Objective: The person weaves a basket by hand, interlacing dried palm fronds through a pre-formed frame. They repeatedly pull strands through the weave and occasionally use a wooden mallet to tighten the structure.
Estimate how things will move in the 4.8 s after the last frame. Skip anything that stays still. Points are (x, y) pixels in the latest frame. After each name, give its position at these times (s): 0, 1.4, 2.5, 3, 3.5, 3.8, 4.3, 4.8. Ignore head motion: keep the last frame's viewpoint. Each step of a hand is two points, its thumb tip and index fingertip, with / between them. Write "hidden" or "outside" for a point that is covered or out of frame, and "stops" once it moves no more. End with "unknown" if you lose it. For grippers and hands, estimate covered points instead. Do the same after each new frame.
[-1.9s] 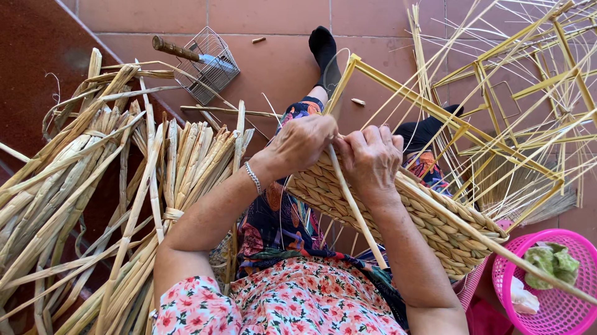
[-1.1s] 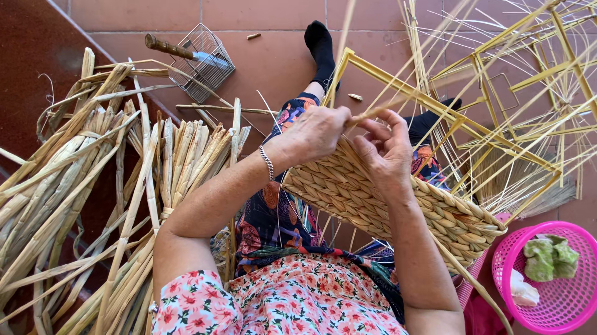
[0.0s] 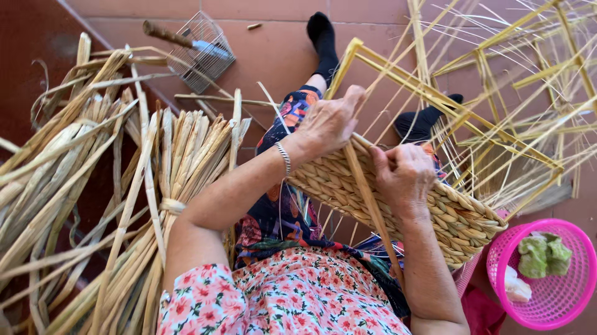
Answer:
woven basket on yellow frame: (406, 172) (379, 167) (410, 176) (412, 166) (408, 167) stops
tan dried weaving strand: (373, 209) (360, 203) (380, 232) (373, 207) (368, 205) (363, 168) (504, 149) (416, 227)
pale dried weaving strand: hidden hidden hidden (479, 215) (482, 214) (486, 212) (496, 223) (511, 183)
left hand: (355, 118)/(359, 98) (136, 143)/(130, 149) (353, 123)/(356, 114) (338, 142)/(338, 136) (353, 118)/(360, 97) (362, 123)/(362, 123) (356, 141)/(369, 134) (369, 137)/(367, 127)
right hand: (374, 150)/(389, 162) (366, 159)/(374, 161) unknown

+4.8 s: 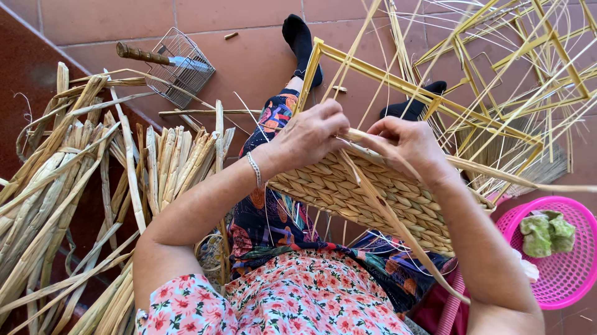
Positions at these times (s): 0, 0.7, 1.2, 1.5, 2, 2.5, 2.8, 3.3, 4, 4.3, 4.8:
woven basket on yellow frame: (382, 163) (394, 163) (393, 163) (392, 163) (399, 158) (396, 163) (397, 159) (395, 165) (403, 161) stops
tan dried weaving strand: (396, 223) (380, 209) (492, 183) (402, 233) (387, 201) (383, 204) (412, 243) (504, 174) (427, 212) (413, 207) (407, 208)
pale dried weaving strand: (485, 170) (488, 219) (500, 241) (499, 173) (459, 179) (464, 195) (455, 189) (486, 205) (507, 184) (485, 192) (492, 205)
left hand: (342, 138)/(339, 127) (349, 117)/(353, 105) (338, 147)/(354, 139) (363, 151)/(353, 141) (341, 150)/(345, 145) (359, 129)/(362, 109) (361, 125)/(366, 118) (358, 155)/(376, 145) (374, 154)/(374, 147) (360, 165)/(361, 159) (374, 146)/(366, 141)
right hand: (363, 140)/(370, 138) (370, 160)/(380, 142) (388, 146)/(377, 130) (383, 145)/(386, 147) (367, 144)/(379, 144) (376, 161)/(386, 158) (363, 188)/(371, 177) (405, 146)/(405, 132) (395, 159)/(399, 149) (383, 147)/(396, 147) (396, 156)/(411, 154)

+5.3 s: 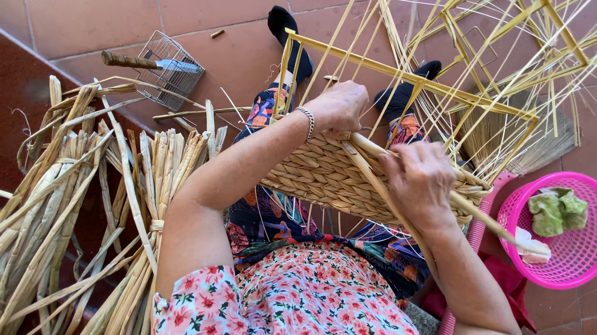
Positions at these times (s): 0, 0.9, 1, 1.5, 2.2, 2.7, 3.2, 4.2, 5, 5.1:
woven basket on yellow frame: (384, 144) (388, 152) (388, 152) (388, 150) (390, 149) (391, 153) (397, 152) (391, 154) stops
tan dried weaving strand: (387, 197) (491, 161) (511, 150) (438, 212) (492, 216) (537, 189) (507, 164) (488, 159) (399, 189) (399, 182)
pale dried weaving strand: (462, 203) (491, 193) (493, 199) (428, 162) (404, 156) (422, 165) (540, 185) (503, 128) (454, 64) (439, 52)
left hand: (355, 128)/(348, 122) (357, 148)/(373, 135) (360, 146)/(374, 138) (377, 135)/(376, 129) (380, 127)/(381, 104) (360, 154)/(391, 134) (383, 148)/(382, 140) (380, 134)/(376, 132) (387, 134)/(381, 116) (392, 128)/(382, 112)
right hand: (379, 157)/(393, 157) (403, 134)/(413, 133) (401, 131)/(407, 127) (403, 144)/(409, 144) (395, 175)/(414, 156) (435, 166)/(448, 154) (423, 163)/(431, 162) (387, 147)/(388, 147) (400, 153)/(402, 136) (405, 146)/(406, 130)

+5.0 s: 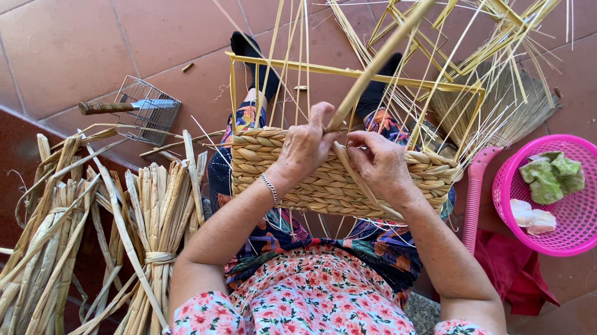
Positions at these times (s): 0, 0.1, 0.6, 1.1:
pale dried weaving strand: (382, 56) (367, 48) (342, 65) (328, 75)
left hand: (339, 132)/(329, 115) (343, 125)/(330, 112) (339, 136)/(344, 136) (339, 148)/(343, 149)
right hand: (353, 147)/(352, 131) (357, 139)/(356, 124) (358, 118)/(352, 108) (366, 129)/(365, 121)

